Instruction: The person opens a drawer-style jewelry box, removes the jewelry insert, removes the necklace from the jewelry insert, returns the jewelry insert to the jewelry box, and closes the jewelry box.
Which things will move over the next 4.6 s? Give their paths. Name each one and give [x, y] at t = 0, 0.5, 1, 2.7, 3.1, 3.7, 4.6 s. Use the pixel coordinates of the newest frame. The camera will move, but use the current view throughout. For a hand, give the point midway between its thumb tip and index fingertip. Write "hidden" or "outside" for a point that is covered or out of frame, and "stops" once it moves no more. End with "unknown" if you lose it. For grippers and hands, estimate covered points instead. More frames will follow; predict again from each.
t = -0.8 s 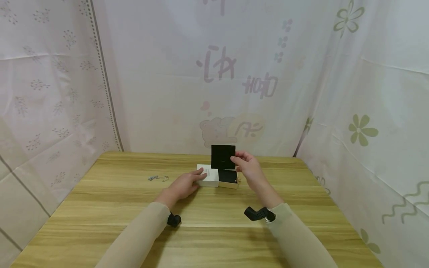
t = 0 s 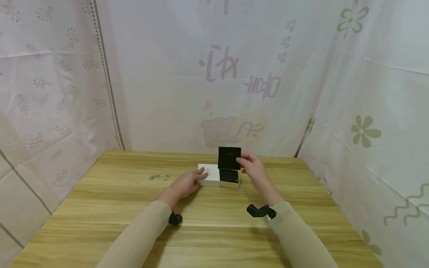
black square jewelry insert: [229, 159] [231, 164] [232, 168] [229, 175] stops
right hand: [245, 157] [246, 162] [247, 167] [244, 174] unknown

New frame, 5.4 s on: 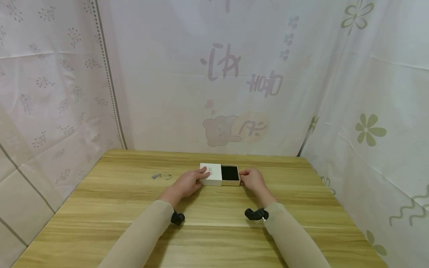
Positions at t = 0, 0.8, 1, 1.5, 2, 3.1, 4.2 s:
white jewelry box: [211, 173] [211, 174] [211, 174] [211, 173] [211, 173] [213, 174] [210, 162]
left hand: [213, 178] [213, 178] [213, 178] [213, 178] [213, 178] [219, 180] [225, 175]
right hand: [247, 176] [242, 176] [241, 175] [237, 176] [232, 176] [234, 175] [240, 175]

